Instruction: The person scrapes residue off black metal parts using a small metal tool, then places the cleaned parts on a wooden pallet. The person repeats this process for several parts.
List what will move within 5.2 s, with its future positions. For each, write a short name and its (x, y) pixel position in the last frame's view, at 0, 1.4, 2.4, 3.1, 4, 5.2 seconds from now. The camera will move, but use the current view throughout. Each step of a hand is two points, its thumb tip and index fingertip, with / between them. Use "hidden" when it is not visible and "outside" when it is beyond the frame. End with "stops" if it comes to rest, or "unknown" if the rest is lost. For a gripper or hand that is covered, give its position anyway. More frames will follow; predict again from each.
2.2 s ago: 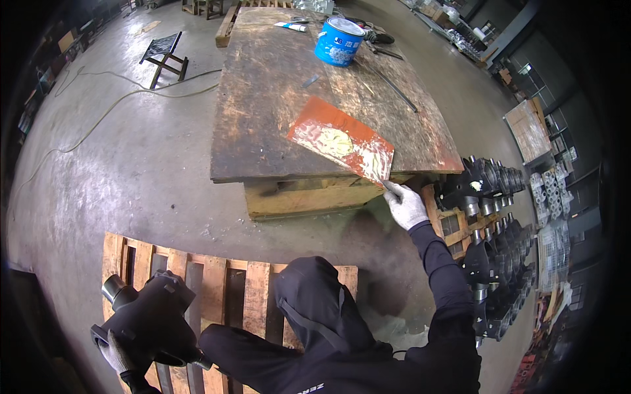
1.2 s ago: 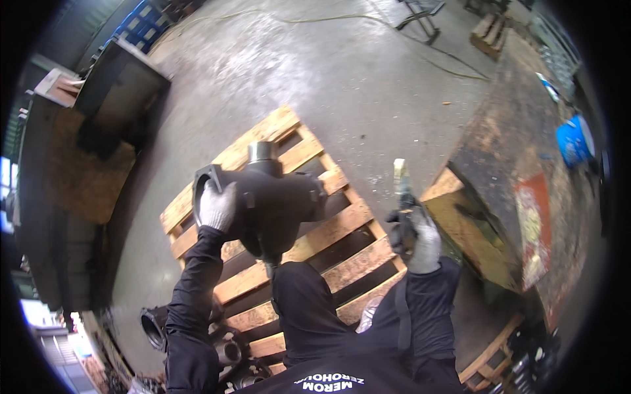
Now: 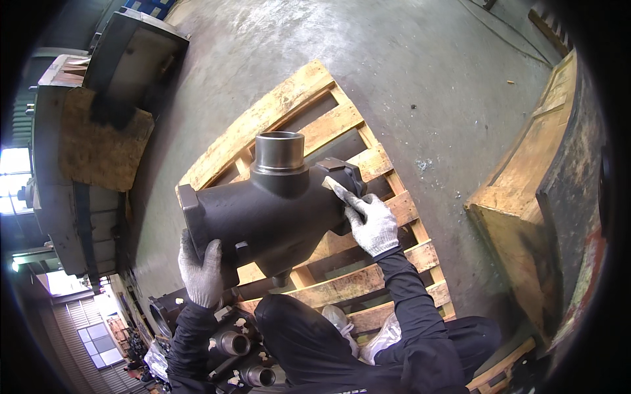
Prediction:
metal putty knife: (347, 197) (344, 205) (347, 211) (344, 221) (328, 230) (522, 322)
left hand: (215, 245)/(197, 223) (216, 265)/(198, 242) (216, 267)/(197, 242) (220, 270)/(201, 244) (223, 258)/(209, 235) (211, 221)/(207, 202)
right hand: (351, 211)/(346, 191) (345, 220)/(341, 199) (351, 228)/(348, 209) (348, 238)/(347, 219) (329, 252)/(328, 229) (497, 338)/(517, 326)

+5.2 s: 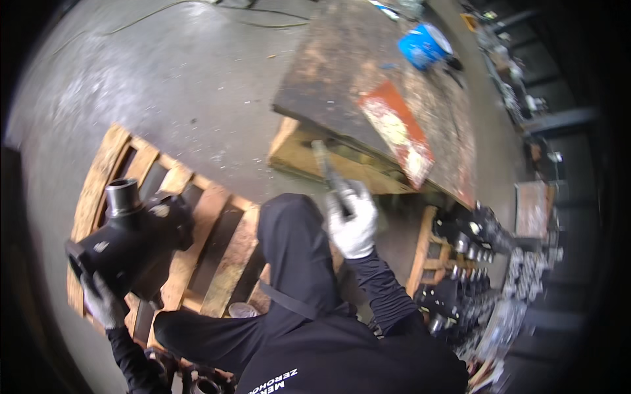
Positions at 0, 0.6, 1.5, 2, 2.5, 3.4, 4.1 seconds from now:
black cast metal pipe housing: (133, 251) (134, 245) (131, 248) (121, 252) stops
metal putty knife: (331, 177) (413, 192) (249, 194) (123, 249) (121, 251) (131, 252) (135, 246)
left hand: (96, 274)/(86, 263) (91, 269)/(84, 262) (98, 269)/(92, 266) (105, 273)/(100, 278) stops
right hand: (323, 201)/(331, 182) (410, 195)/(412, 190) (259, 197)/(245, 193) (136, 261)/(123, 248) (136, 263)/(119, 248) (143, 266)/(130, 251) (147, 260)/(135, 244)

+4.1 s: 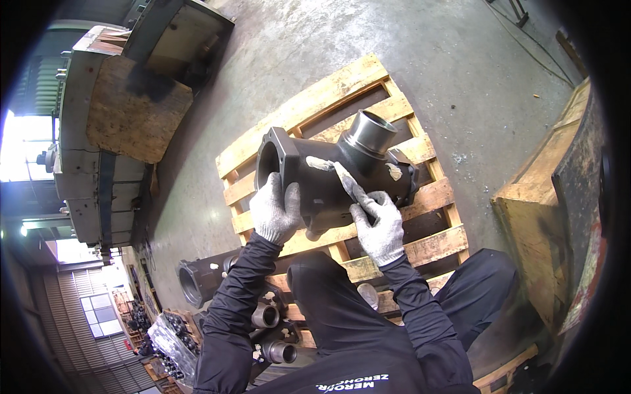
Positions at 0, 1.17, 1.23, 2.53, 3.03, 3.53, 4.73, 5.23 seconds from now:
black cast metal pipe housing: (332, 179) (332, 181) (331, 180) (343, 184) (335, 202) (313, 207) (311, 220) (308, 223)
metal putty knife: (353, 188) (338, 186) (340, 186) (415, 123) (404, 135) (338, 152) (302, 239) (303, 238)
left hand: (296, 187)/(285, 180) (294, 186)/(285, 181) (293, 186)/(285, 179) (285, 197)/(281, 192) (271, 231)/(266, 214) (259, 236)/(247, 228) (266, 239)/(267, 237) (266, 242)/(268, 239)
right hand: (355, 209)/(354, 187) (343, 205)/(343, 185) (344, 205)/(343, 185) (401, 146)/(412, 135) (386, 151)/(392, 149) (350, 175)/(347, 159) (309, 259)/(306, 240) (310, 257)/(307, 244)

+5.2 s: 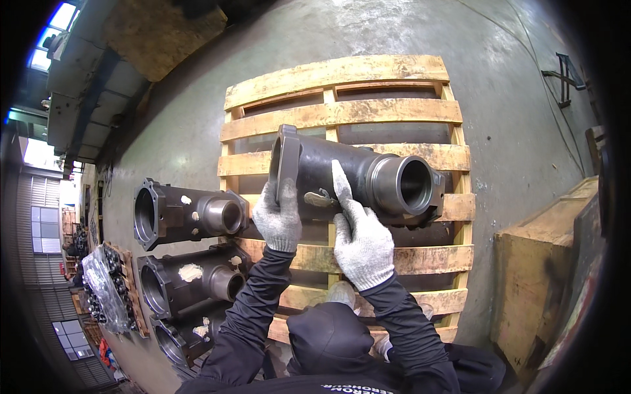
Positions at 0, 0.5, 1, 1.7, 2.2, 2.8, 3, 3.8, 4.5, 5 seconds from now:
black cast metal pipe housing: (353, 177) (353, 177) (355, 177) (358, 178) (358, 178) (338, 186) (343, 197) (348, 212) stops
metal putty knife: (344, 193) (352, 208) (340, 204) (350, 207) (336, 215) (409, 164) (479, 170) (438, 183) (441, 187) (444, 192)
left hand: (288, 183)/(288, 182) (287, 183)/(287, 183) (286, 182)/(288, 186) (282, 180)/(285, 183) (284, 180)/(285, 181) (265, 198)/(262, 193) (251, 216)/(244, 208) (250, 249)/(244, 233) (241, 248)/(248, 231) (240, 246)/(247, 235)
right hand: (343, 221)/(346, 203) (356, 216)/(349, 212) (350, 206)/(330, 214) (362, 208)/(343, 210) (348, 222)/(333, 225) (415, 205)/(426, 184) (462, 185)/(466, 184) (415, 204)/(435, 195) (425, 195)/(435, 195) (420, 205)/(442, 196)

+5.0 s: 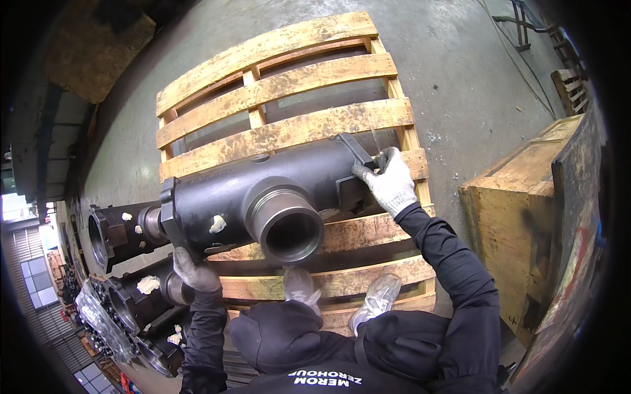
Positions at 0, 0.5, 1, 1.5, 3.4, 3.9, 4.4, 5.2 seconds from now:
black cast metal pipe housing: (271, 195) (271, 199) (269, 197) (269, 201) (271, 171) hidden hidden (277, 175)
metal putty knife: (380, 153) (378, 143) (393, 141) (377, 148) (511, 325) (535, 340) (531, 342) (470, 237)
left hand: (177, 250)/(183, 237) (179, 253)/(181, 240) (182, 241)/(177, 230) (174, 210)/(189, 215) (188, 137)/(188, 142) unknown
right hand: (352, 172)/(381, 157) (369, 158)/(388, 158) (374, 153)/(390, 151) (362, 161)/(376, 157) (501, 327)/(519, 323) (531, 342)/(536, 340) (530, 340)/(533, 335) (482, 248)/(464, 239)

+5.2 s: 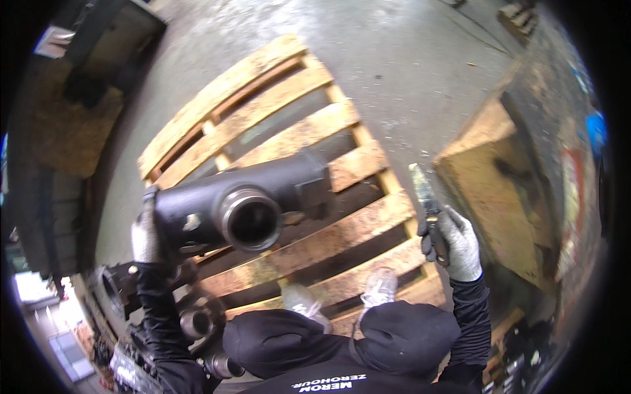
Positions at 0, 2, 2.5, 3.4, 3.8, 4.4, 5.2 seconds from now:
black cast metal pipe housing: (242, 205) (242, 209) (243, 207) (242, 207) (243, 207) (246, 208) (255, 216)
metal putty knife: (430, 209) (308, 208) (298, 208) (299, 208) (299, 210) (376, 174) (371, 190)
left hand: (155, 200)/(159, 203) (149, 207)/(160, 209) (146, 206)/(162, 213) (151, 209)/(157, 208) (148, 202)/(164, 214) (151, 209)/(164, 220) (164, 259)/(153, 246)
right hand: (445, 215)/(427, 212) (320, 233)/(310, 203) (314, 231)/(301, 204) (315, 232)/(303, 205) (317, 233)/(304, 208) (365, 192)/(378, 175) (351, 201)/(358, 198)

